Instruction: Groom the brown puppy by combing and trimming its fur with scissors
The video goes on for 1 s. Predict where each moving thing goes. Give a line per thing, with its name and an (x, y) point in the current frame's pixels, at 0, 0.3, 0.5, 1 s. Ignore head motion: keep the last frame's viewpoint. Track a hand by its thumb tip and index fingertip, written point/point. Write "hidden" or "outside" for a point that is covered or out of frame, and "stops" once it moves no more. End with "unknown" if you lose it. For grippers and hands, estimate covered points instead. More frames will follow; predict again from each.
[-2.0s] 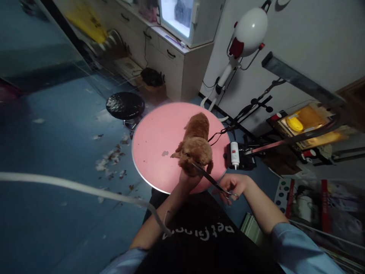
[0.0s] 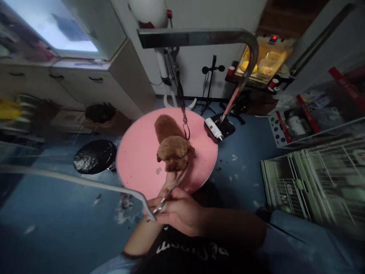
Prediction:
long grooming scissors: (169, 192) (182, 180) (194, 170) (194, 164)
right hand: (153, 209)/(163, 199) (162, 199)/(169, 190) (198, 180)/(196, 177) (201, 172)/(199, 171)

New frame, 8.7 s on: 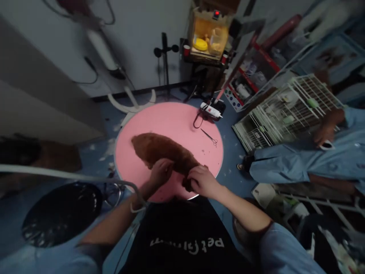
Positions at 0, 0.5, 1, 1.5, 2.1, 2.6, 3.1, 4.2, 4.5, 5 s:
brown puppy: (165, 153) (170, 154) (170, 153) (170, 152) (170, 153) (171, 155) (172, 155) (173, 154) stops
silver hemostat forceps: hidden hidden hidden hidden hidden hidden hidden hidden (216, 106) (229, 166)
left hand: (175, 164)/(177, 164) (192, 168)/(193, 169) (198, 167)/(196, 167) (200, 171)/(192, 167) (193, 173)/(193, 168) (190, 173)/(190, 168) (193, 172)/(192, 166) (194, 169)/(193, 163) (196, 167)/(194, 161) (202, 162)/(200, 156)
right hand: (192, 181)/(187, 181) (203, 162)/(200, 161) (201, 169)/(199, 162) (201, 162)/(203, 162) (200, 169)/(204, 168) (201, 144)/(200, 144) (201, 102)/(201, 100) (202, 86)/(203, 86) (213, 97)/(214, 102) (239, 167)/(229, 166)

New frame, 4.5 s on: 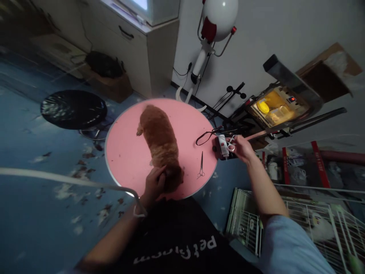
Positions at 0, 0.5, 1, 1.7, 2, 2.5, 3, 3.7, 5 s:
silver hemostat forceps: (230, 145) (182, 201) (174, 189) (179, 190) (180, 191) (179, 193) (179, 193) (183, 192) (186, 188)
left hand: (162, 172)/(168, 167) (171, 175)/(175, 168) (172, 174)/(178, 169) (174, 175)/(180, 170) (174, 175)/(181, 170) (173, 175)/(180, 171) (174, 176)/(180, 172) (175, 175)/(181, 172) (181, 174)/(185, 168)
right hand: (233, 135)/(232, 140) (187, 215)/(182, 203) (180, 194)/(175, 189) (182, 199)/(178, 191) (181, 199)/(178, 192) (180, 203)/(179, 194) (181, 203)/(179, 195) (188, 201)/(182, 195) (190, 194)/(183, 189)

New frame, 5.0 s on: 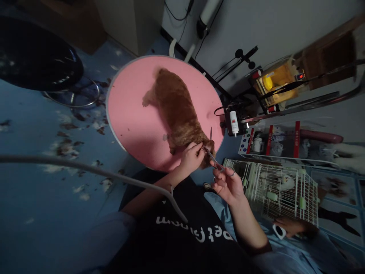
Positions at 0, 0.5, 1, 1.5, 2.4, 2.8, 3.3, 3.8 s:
right hand: (222, 167)/(211, 163) (228, 171)/(214, 168) (230, 169)/(216, 167) (228, 167)/(216, 165) (230, 171)/(219, 166) (230, 168)/(219, 165) (224, 170)/(215, 166) (225, 172)/(214, 169)

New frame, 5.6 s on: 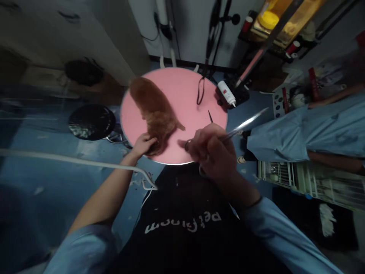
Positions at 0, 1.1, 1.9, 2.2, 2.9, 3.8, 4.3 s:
silver hemostat forceps: (231, 133) (172, 145) (160, 157) stops
left hand: (158, 137)/(156, 143) (160, 147)/(161, 138) (162, 144)/(161, 138) stops
right hand: (199, 138)/(198, 144) (163, 144)/(162, 146) (155, 166)/(156, 160) unknown

